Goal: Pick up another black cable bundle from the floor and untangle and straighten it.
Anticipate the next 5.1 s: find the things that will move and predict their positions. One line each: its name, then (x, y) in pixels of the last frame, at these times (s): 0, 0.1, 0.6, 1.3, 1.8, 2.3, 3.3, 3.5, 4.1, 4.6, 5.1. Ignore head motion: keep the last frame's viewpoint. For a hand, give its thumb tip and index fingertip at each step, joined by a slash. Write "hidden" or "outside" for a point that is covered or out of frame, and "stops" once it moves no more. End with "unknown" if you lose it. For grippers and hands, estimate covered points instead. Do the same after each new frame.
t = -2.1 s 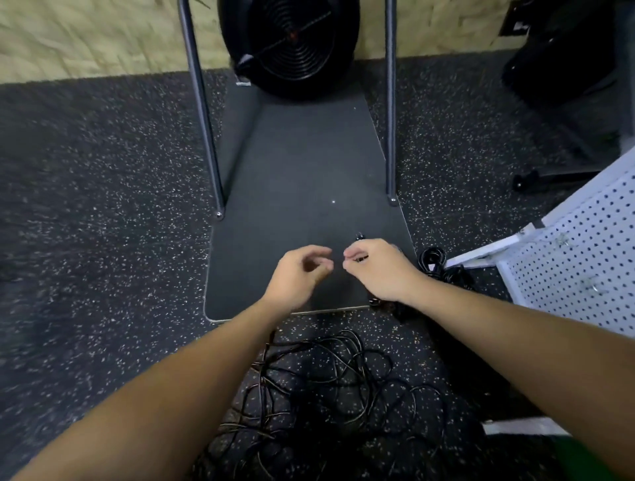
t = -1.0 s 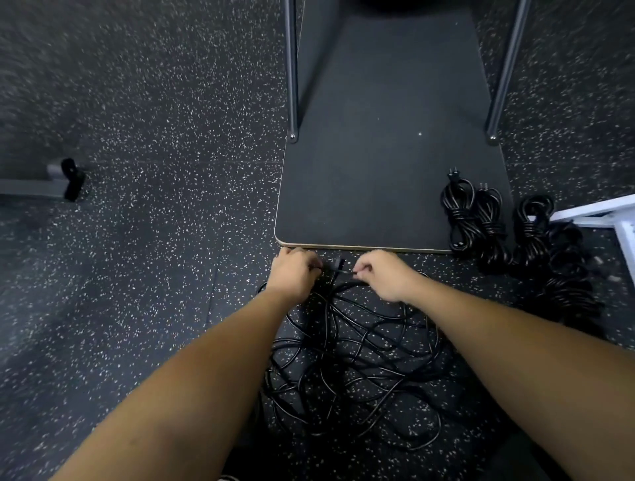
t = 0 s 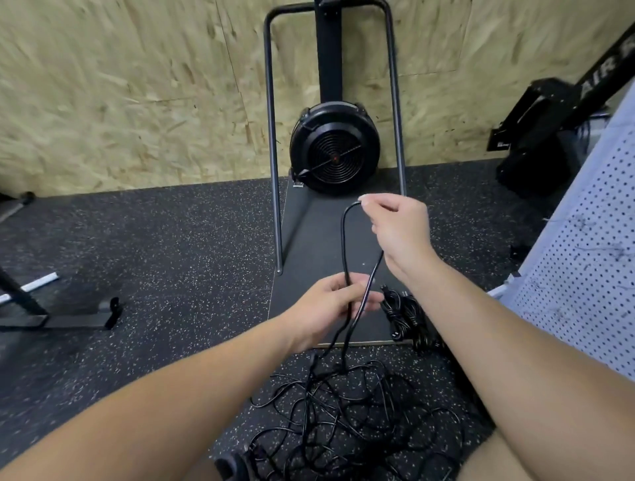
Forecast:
black power cable: (347, 263) (357, 263) (329, 268) (352, 265) (350, 265) (327, 268) (366, 275) (363, 274) (334, 272) (362, 269) (370, 271)
left hand: (368, 286)/(371, 284) (370, 286)/(378, 288) (339, 246)/(345, 250) (335, 252)/(339, 240) (347, 273)/(350, 273) (318, 234)/(317, 228) (367, 307)/(371, 293) (358, 326)/(358, 321) (326, 238)/(330, 238) (341, 260)/(343, 249) (368, 296)/(371, 300)
right hand: (365, 200)/(360, 199) (379, 192)/(376, 190) (357, 265)/(362, 258) (346, 250)/(339, 248) (359, 222)/(346, 219) (335, 299)/(322, 287) (368, 204)/(361, 206) (368, 205)/(362, 207) (340, 281)/(336, 270) (348, 237)/(342, 237) (356, 209)/(351, 206)

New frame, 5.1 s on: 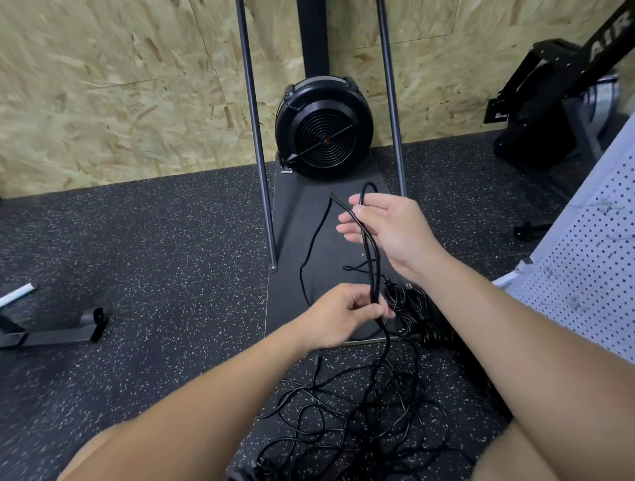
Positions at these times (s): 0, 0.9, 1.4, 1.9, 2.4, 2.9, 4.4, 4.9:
black power cable: (373, 268) (357, 266) (356, 260) (320, 276) (321, 276) (349, 263) (354, 263) (341, 275)
left hand: (378, 307)/(382, 312) (324, 265)/(336, 244) (367, 292)/(377, 293) (320, 233)/(327, 237) (311, 229)/(320, 232) (350, 286)/(358, 290) (336, 290)/(342, 294) (330, 246)/(335, 249)
right hand: (360, 209)/(353, 205) (355, 261)/(348, 258) (354, 217)/(350, 212) (351, 302)/(337, 283) (325, 302)/(338, 311) (357, 211)/(354, 224) (367, 212)/(361, 219) (344, 300)/(342, 293)

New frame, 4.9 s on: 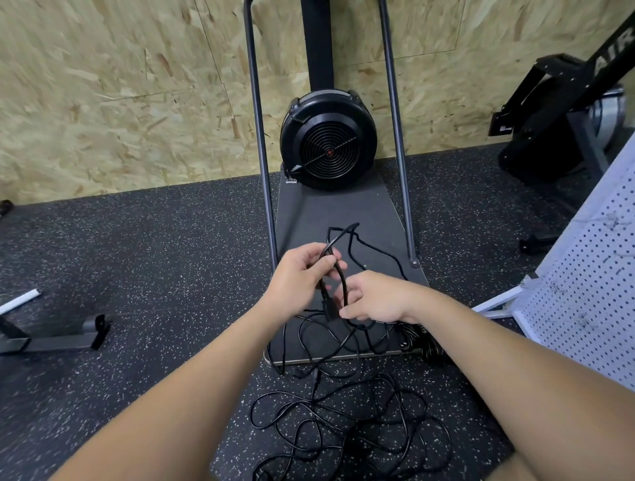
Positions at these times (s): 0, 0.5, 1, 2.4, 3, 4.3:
black power cable: (339, 288) (346, 284) (331, 285) (324, 265) (328, 299) (324, 270)
left hand: (329, 258)/(334, 261) (350, 292)/(351, 289) (327, 259)/(330, 271) (277, 231)/(282, 243) (320, 262)/(317, 280) (332, 240)/(337, 247)
right hand: (342, 313)/(340, 306) (347, 256)/(343, 257) (342, 285)/(345, 296) (404, 320)/(409, 317) (341, 279)/(335, 242) (353, 269)/(340, 240)

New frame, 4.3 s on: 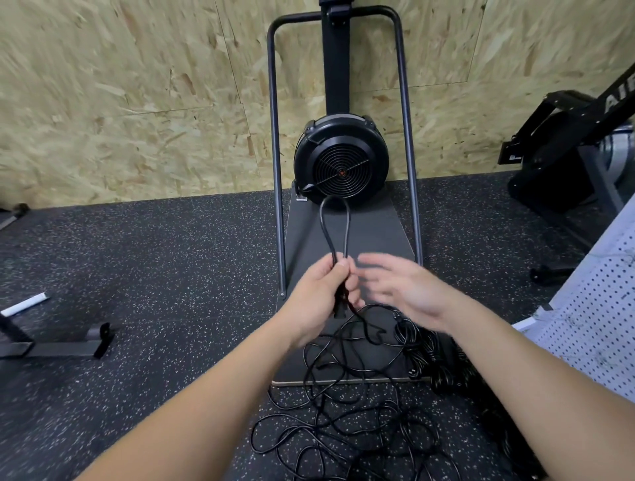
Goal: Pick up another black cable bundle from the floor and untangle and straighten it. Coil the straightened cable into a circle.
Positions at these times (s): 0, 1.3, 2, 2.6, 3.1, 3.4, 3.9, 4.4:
black power cable: (340, 293) (336, 272) (364, 282) (367, 285) (326, 267) (315, 261) (293, 267) (340, 275)
left hand: (349, 263)/(354, 270) (328, 248)/(339, 274) (380, 291)/(380, 298) (381, 297)/(381, 304) (332, 248)/(339, 260) (316, 238)/(324, 249) (299, 240)/(298, 249) (354, 261)/(354, 286)
right hand: (369, 293)/(356, 263) (374, 265)/(378, 284) (379, 230)/(376, 249) (380, 239)/(372, 248) (353, 316)/(341, 310) (335, 316)/(338, 313) (342, 305)/(336, 290) (345, 276)/(369, 269)

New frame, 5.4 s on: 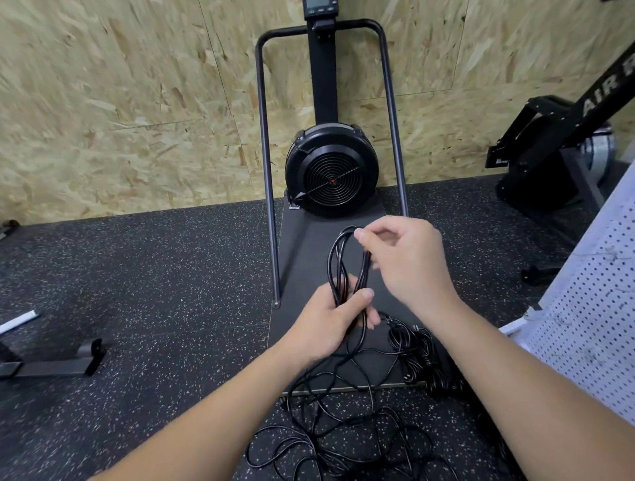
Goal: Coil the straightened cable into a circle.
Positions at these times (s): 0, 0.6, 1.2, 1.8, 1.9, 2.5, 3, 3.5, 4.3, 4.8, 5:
black power cable: (347, 283) (353, 283) (361, 293) (291, 258) (277, 257) (306, 270) (328, 278) (321, 275) (352, 284) (316, 266) (295, 263)
left hand: (365, 292)/(363, 308) (377, 303)/(365, 311) (380, 308)/(379, 320) (306, 250)/(307, 258) (293, 248)/(294, 253) (318, 262)/(318, 284) (343, 280)/(345, 293) (338, 277)/(341, 297) (375, 300)/(371, 310) (333, 264)/(330, 280) (311, 252)/(309, 263)
right hand: (363, 232)/(365, 244) (349, 230)/(355, 261) (370, 219)/(355, 246) (302, 359)/(299, 347) (307, 338)/(313, 336) (327, 283)/(328, 288) (349, 266)/(353, 247) (357, 251)/(348, 264) (367, 231)/(377, 262) (350, 288)/(339, 281) (338, 358)/(330, 340)

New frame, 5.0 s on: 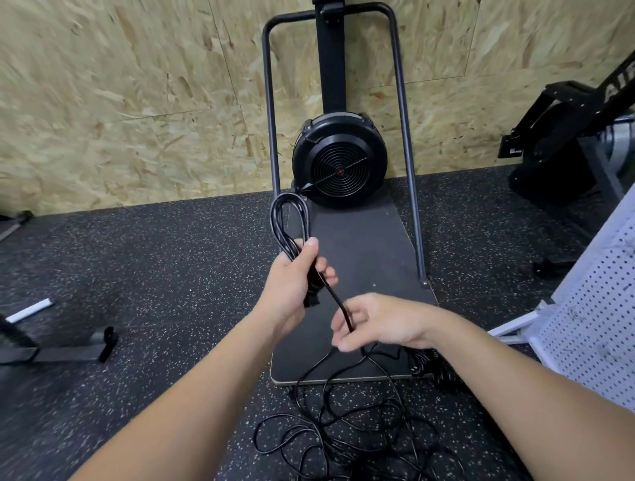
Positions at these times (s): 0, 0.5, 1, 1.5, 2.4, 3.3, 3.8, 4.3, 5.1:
black power cable: (302, 253) (310, 260) (338, 271) (320, 268) (357, 275) (335, 257) (294, 246) (286, 245) (319, 256)
left hand: (318, 243)/(316, 253) (319, 246)/(322, 274) (341, 248)/(361, 280) (353, 268)/(334, 281) (381, 296)/(372, 306) (356, 262)/(360, 283) (316, 242)/(311, 251) (308, 243)/(306, 250) (335, 257)/(338, 266)
right hand: (345, 349)/(337, 330) (334, 273)/(336, 285) (350, 274)/(365, 259) (367, 250)/(376, 260) (360, 231)/(370, 239) (375, 273)/(361, 266) (345, 313)/(351, 314) (340, 280)/(335, 268) (359, 293)/(369, 286)

